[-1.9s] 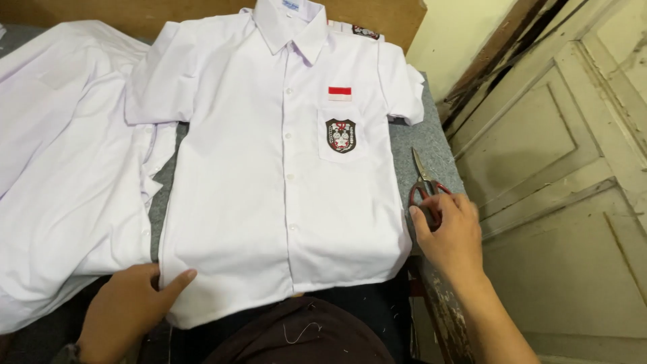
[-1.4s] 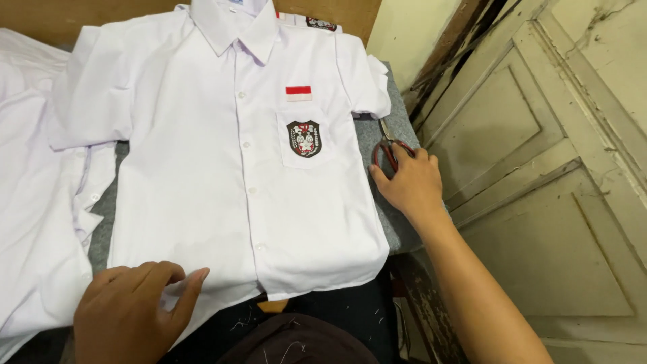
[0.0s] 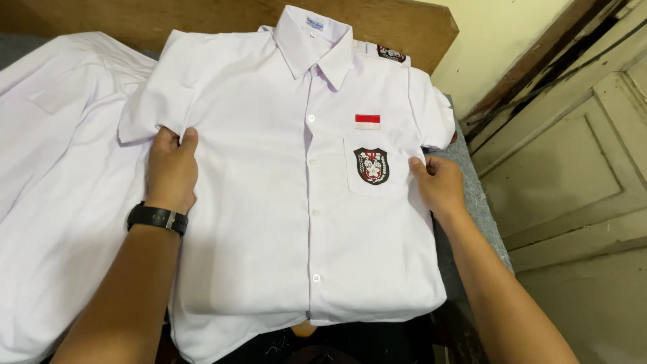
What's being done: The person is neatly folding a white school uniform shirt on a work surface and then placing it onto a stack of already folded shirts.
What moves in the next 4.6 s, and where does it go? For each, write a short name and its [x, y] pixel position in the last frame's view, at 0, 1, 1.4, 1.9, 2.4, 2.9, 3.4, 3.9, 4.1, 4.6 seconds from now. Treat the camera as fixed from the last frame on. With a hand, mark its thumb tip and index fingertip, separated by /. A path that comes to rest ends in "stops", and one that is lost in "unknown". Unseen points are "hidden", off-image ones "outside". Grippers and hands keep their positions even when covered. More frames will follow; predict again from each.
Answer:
white school uniform shirt: [308, 187] [312, 162] [310, 157] [294, 154] [300, 178] [293, 190] stops
left hand: [190, 134]/[188, 133] [212, 149]/[208, 150] [216, 145]/[213, 147] [197, 122]/[196, 140] [202, 168]/[198, 173] [188, 208]/[183, 194] [192, 217]/[178, 196] [192, 220]/[177, 193] [194, 219]/[180, 194] [195, 220]/[182, 196]
right hand: [417, 162]/[415, 168] [215, 127]/[213, 119] [214, 118]/[215, 120] [186, 186]/[205, 197] outside [193, 210]/[187, 192] [205, 203]/[197, 194] [214, 201]/[211, 199] [214, 199]/[212, 199] [210, 196]/[206, 197]

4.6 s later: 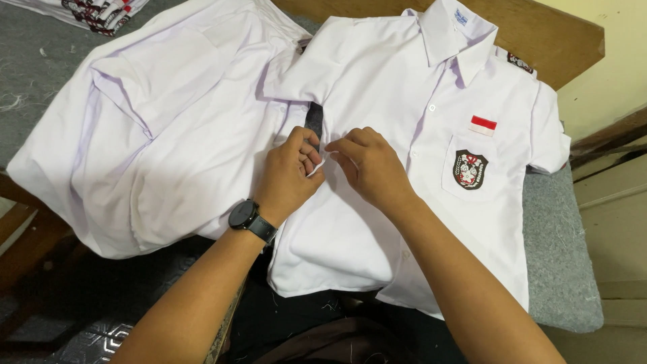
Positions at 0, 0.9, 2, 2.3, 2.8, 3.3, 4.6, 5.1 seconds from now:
white school uniform shirt: [414, 164] [417, 163] [418, 163] [420, 162] [414, 169] [420, 170] [417, 174] [430, 174]
left hand: [317, 171]/[316, 147] [316, 170]/[314, 146] [315, 169]/[312, 143] [316, 165]/[310, 145] [317, 140]/[313, 150] [339, 102]/[329, 121] [327, 127]/[309, 120] [293, 247]/[271, 200]
right hand: [336, 154]/[332, 154] [333, 147]/[332, 144] [331, 145]/[329, 142] [342, 147]/[342, 149] [350, 318]/[369, 327] [511, 214]/[513, 207] [526, 189]/[527, 193] [371, 218]/[374, 181]

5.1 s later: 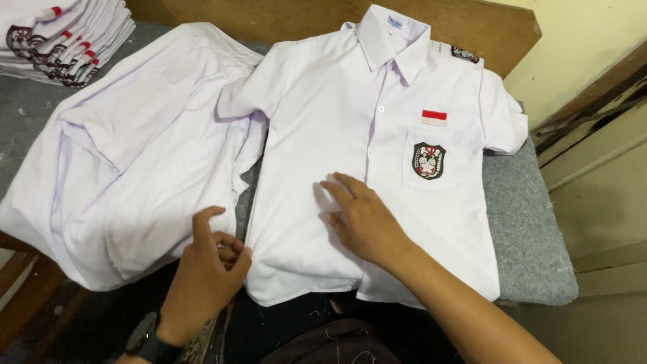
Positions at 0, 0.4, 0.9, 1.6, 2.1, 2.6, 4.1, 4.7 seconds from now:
white school uniform shirt: [372, 167] [366, 174] [366, 179] [365, 182] [367, 185] [363, 185] [372, 185] [374, 186]
left hand: [248, 252]/[225, 212] [243, 306]/[237, 285] [242, 315]/[242, 297] [254, 328]/[232, 273] [251, 324]/[240, 273] [249, 324]/[239, 274] [341, 321]/[343, 311] [335, 322]/[319, 293]
right hand: [326, 216]/[324, 181] [359, 325]/[352, 317] outside/[356, 350] [358, 360]/[353, 349] [266, 320]/[263, 301] [267, 305]/[266, 303] [361, 322]/[354, 310] [362, 330]/[364, 333]

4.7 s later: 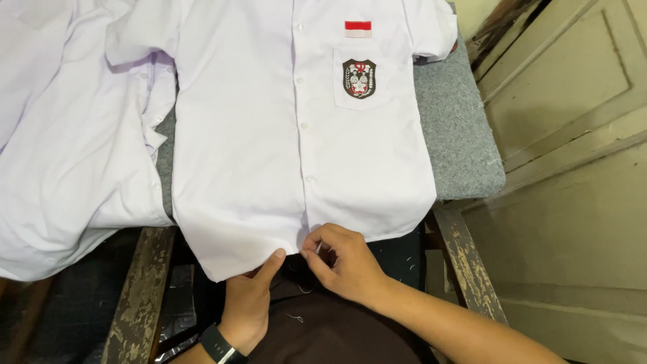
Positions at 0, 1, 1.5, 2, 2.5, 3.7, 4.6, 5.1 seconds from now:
white school uniform shirt: [301, 113] [300, 116] [298, 117] [306, 115] [306, 114] [299, 103] [300, 94] [301, 122]
left hand: [279, 251]/[263, 230] [278, 252]/[268, 231] [260, 265]/[256, 271] [361, 254]/[361, 235] [370, 252]/[373, 234] [397, 327]/[392, 295] [152, 35]/[161, 52] [181, 116]/[174, 119]
right hand: [305, 253]/[307, 255] [324, 229]/[335, 249] [411, 243]/[406, 223] [418, 260]/[399, 234] [439, 260]/[414, 238] [406, 233]/[403, 214] [421, 43]/[423, 49] [419, 107]/[425, 112]

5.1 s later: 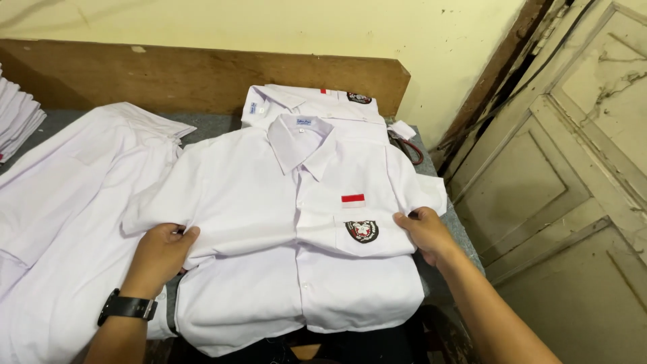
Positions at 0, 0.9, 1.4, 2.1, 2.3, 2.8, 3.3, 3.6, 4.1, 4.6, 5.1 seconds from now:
white school uniform shirt: [298, 231] [297, 237] [303, 237] [308, 240] [310, 241] [314, 260] [305, 271] [294, 277] [301, 271] [291, 268] [307, 257]
left hand: [195, 232]/[188, 233] [204, 271]/[209, 237] [203, 258]/[203, 231] [197, 250]/[198, 239] [188, 249]/[186, 253] [159, 240]/[158, 231] [117, 235]/[111, 258] [152, 179]/[150, 194] [267, 176]/[277, 172] [249, 183]/[221, 159] [266, 233]/[247, 225]
right hand: [398, 212]/[404, 215] [404, 258]/[401, 231] [422, 239]/[423, 217] [431, 233]/[428, 226] [441, 227]/[435, 225] [480, 236]/[478, 233] [471, 236]/[478, 227] [431, 302]/[438, 319] [373, 248]/[377, 204] [287, 196]/[280, 196] [331, 172]/[327, 170]

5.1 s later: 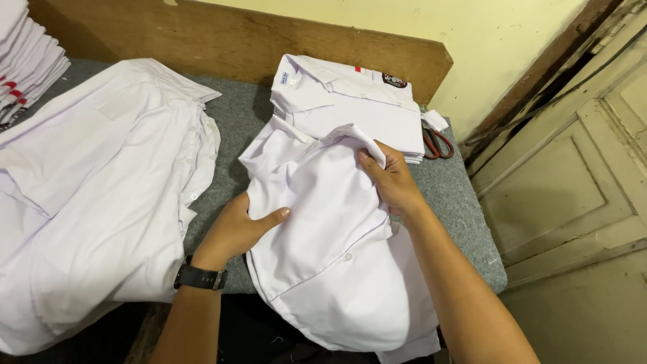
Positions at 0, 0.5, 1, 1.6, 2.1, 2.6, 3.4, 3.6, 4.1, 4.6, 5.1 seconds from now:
white school uniform shirt: [329, 238] [343, 235] [291, 234] [302, 226] [279, 200] [267, 223] [269, 240] [275, 245] [281, 248] [270, 237] [271, 245]
left hand: [293, 209]/[271, 198] [295, 214]/[273, 174] [219, 231]/[219, 177] [262, 169]/[237, 183] [232, 150]/[207, 119] [214, 191]/[168, 153] [335, 189]/[343, 199] [336, 188]/[340, 193] [312, 222]/[298, 192] [246, 148]/[211, 121] [245, 193]/[227, 182]
right hand: [361, 154]/[357, 151] [378, 150]/[369, 146] [401, 181]/[382, 173] [361, 176]/[371, 172] [358, 142]/[366, 119] [345, 194]/[369, 175] [325, 316]/[314, 315] [333, 325]/[326, 330] [330, 246]/[341, 207] [302, 232]/[327, 202] [303, 232]/[326, 203]

